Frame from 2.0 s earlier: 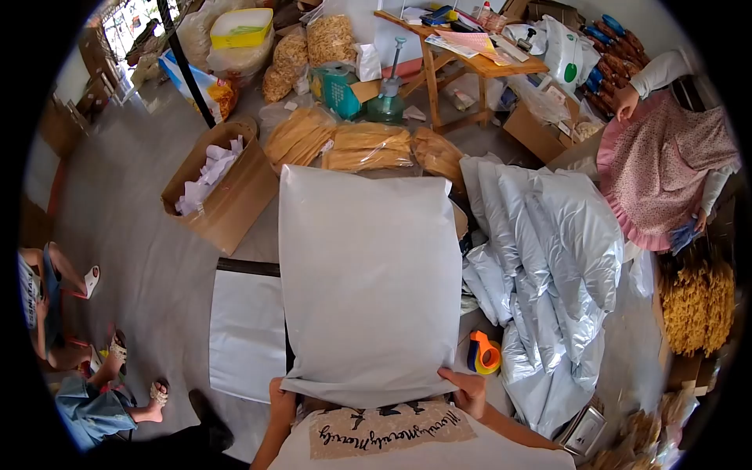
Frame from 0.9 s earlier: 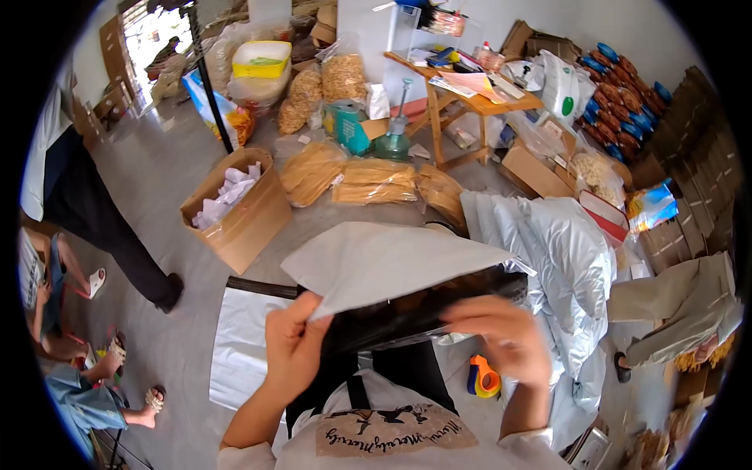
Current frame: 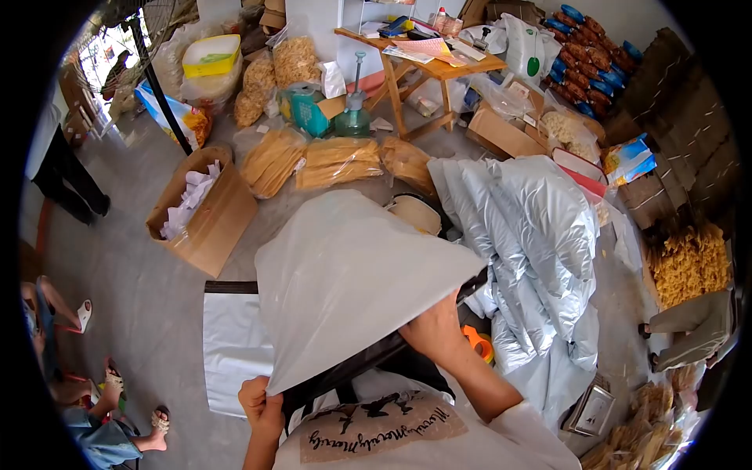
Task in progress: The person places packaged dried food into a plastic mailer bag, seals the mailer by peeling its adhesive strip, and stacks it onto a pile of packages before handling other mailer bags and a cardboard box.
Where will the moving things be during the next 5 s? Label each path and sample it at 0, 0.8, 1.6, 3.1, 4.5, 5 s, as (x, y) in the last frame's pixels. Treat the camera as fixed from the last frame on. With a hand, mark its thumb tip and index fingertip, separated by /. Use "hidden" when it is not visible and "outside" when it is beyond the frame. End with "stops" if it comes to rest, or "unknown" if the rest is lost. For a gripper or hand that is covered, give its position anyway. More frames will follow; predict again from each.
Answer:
filled grey plastic mailer: (358, 288) (321, 292) (322, 291) (336, 294) (331, 297) (320, 297)
left hand: (277, 390)/(283, 388) (225, 374)/(230, 356) (211, 368)/(219, 355) (269, 389)/(274, 384) (274, 357)/(273, 353) (270, 370)/(266, 367)
right hand: (394, 308)/(398, 277) (404, 334)/(400, 307) (431, 317)/(410, 279) (452, 350)/(444, 346) (446, 325)/(451, 323) (313, 334)/(305, 330)

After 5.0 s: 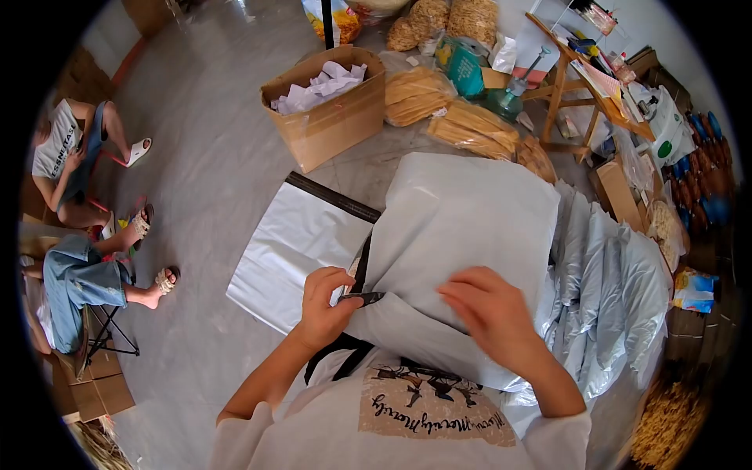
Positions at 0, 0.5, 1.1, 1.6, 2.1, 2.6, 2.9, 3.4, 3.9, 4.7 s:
filled grey plastic mailer: (456, 258) (465, 253) (475, 251) (472, 263) (488, 265) (468, 255) (472, 257) (486, 268) (475, 246) (462, 205)
left hand: (355, 304)/(357, 300) (349, 307)/(351, 305) (345, 310)/(335, 308) (340, 329)/(319, 320) (344, 312)/(322, 306) (374, 277)/(368, 273) (377, 280)/(385, 248) (412, 286)/(412, 268) (368, 251)/(391, 247) (453, 199)/(446, 202)
right hand: (457, 298)/(451, 290) (373, 284)/(375, 282) (419, 278)/(422, 275) (608, 374)/(630, 360) (524, 382)/(530, 382) (501, 333)/(501, 338) (507, 332)/(500, 331) (506, 342)/(504, 318) (525, 321)/(501, 291) (648, 352)/(645, 365)

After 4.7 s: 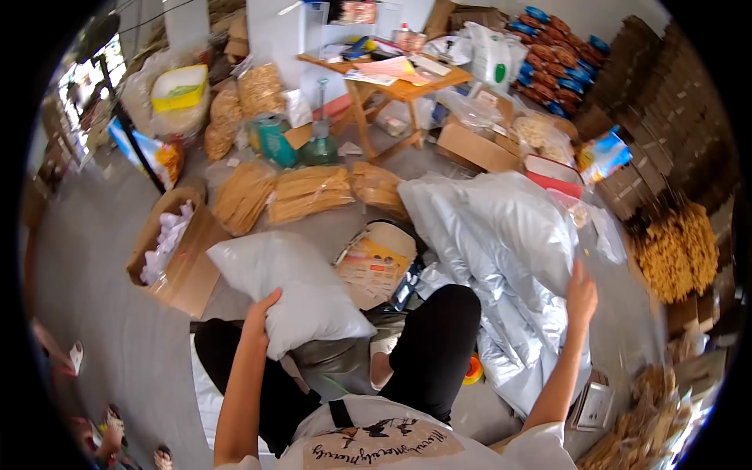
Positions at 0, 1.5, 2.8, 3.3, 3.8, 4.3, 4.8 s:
filled grey plastic mailer: (291, 290) (288, 321) (279, 334) stops
cardboard box of paper scraps: (176, 250) (176, 250) (176, 250) (176, 250) (176, 286) (177, 330) (184, 330)
left hand: (280, 292)/(286, 291) (299, 336)/(287, 326) (229, 295)/(238, 291) (134, 246)/(134, 244) (166, 326)/(169, 324) (166, 347)/(161, 336) (171, 341)/(158, 327)
right hand: (575, 265)/(584, 275) (289, 317)/(285, 319) (253, 310)/(251, 318) (274, 318)/(271, 301) (288, 352)/(281, 344) (290, 370)/(284, 364) (294, 381)/(288, 373)

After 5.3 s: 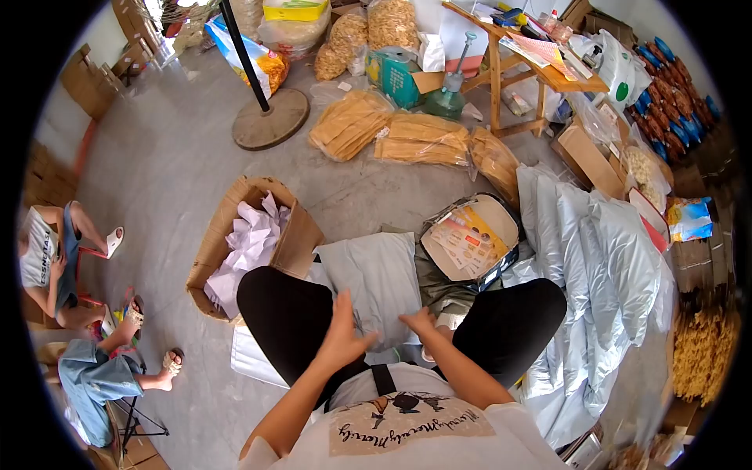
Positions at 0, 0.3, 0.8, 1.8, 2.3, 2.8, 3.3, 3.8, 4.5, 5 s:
filled grey plastic mailer: (374, 286) (374, 286) (371, 288) (381, 231) (399, 224) (382, 217) (376, 230) stops
left hand: (375, 332)/(350, 293) (381, 350)/(353, 313) (371, 315)/(334, 316) (334, 251)/(301, 245) (381, 240)/(370, 201) (375, 229)/(372, 200) (364, 275)/(358, 241) (374, 343)/(370, 311) (316, 352)/(332, 359) (305, 316)/(321, 327)
right hand: (401, 319)/(427, 308) (396, 320)/(423, 315) (398, 310)/(416, 315) (401, 276)/(417, 266) (460, 254)/(464, 249) (390, 278)/(411, 267) (391, 283)/(419, 266) (402, 341)/(412, 310) (564, 360)/(560, 348) (643, 345)/(640, 334)

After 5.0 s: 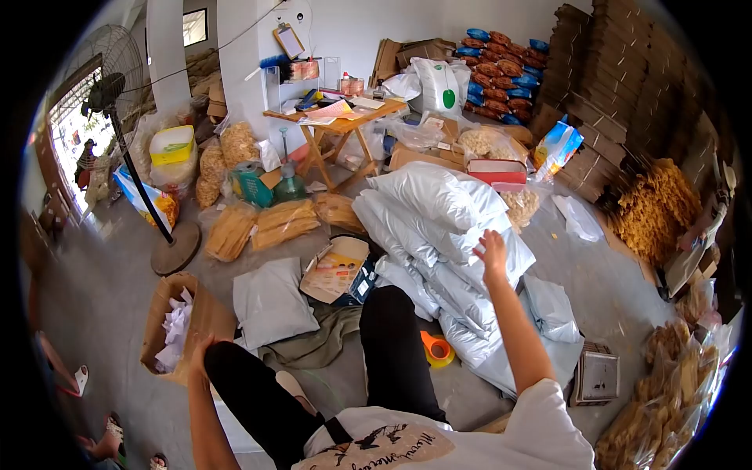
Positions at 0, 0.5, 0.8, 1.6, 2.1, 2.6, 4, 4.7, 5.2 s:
filled grey plastic mailer: (450, 197) (442, 194) (425, 186) (307, 322) (261, 290) (261, 297) (261, 297) hidden hidden
filled grey plastic mailer: (429, 223) (429, 223) (429, 223) (429, 223) (429, 223) (429, 223) (361, 260) (256, 281) (262, 304)
left hand: (209, 332)/(223, 340) (230, 342)/(228, 338) (316, 349)/(321, 342) (267, 348)/(278, 335) (257, 330)/(235, 319) (310, 358)/(301, 345) (280, 318)/(292, 323) (226, 306)/(224, 312) (242, 327)/(232, 336)
right hand: (487, 230)/(490, 231) (463, 211)/(460, 212) (451, 188)/(445, 188) (308, 287)/(305, 283) (306, 333)/(306, 324) (464, 233)/(488, 225) (403, 260)/(416, 238) (280, 275)/(290, 252) (281, 302)/(294, 285)

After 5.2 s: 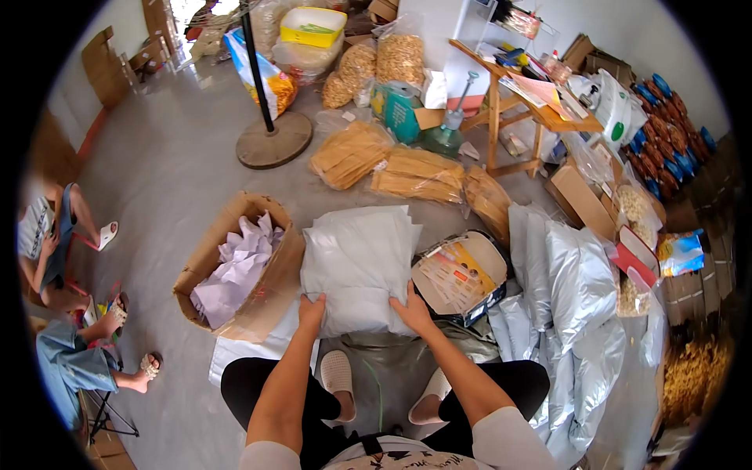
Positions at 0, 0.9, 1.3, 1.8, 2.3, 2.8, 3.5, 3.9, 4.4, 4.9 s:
stack of flat empty mailers: (247, 350) (247, 350) (247, 350) (247, 350) (247, 350) (273, 361) (279, 358) (266, 359) (268, 405) (263, 408)
small box of printed leaflets: (458, 275) (458, 275) (473, 279) (469, 278) (436, 331) (418, 337) (422, 339) (420, 345) (427, 346) (430, 344)
left hand: (324, 294)/(305, 293) (325, 285)/(308, 274) (321, 280)/(299, 270) (376, 348)/(346, 319) (233, 361)/(229, 343) (284, 401)/(277, 414) (284, 390)/(284, 391) (267, 392)/(262, 390) (249, 414)/(252, 413) (282, 427)/(275, 422)
right hand: (391, 300)/(414, 281) (415, 314)/(423, 306) (448, 315)/(457, 303) (473, 318)/(473, 314) (424, 357)/(428, 355) (413, 378)/(416, 376) (414, 382)/(418, 381) (406, 379)/(410, 377) (394, 383)/(405, 374) (278, 341)/(255, 335)

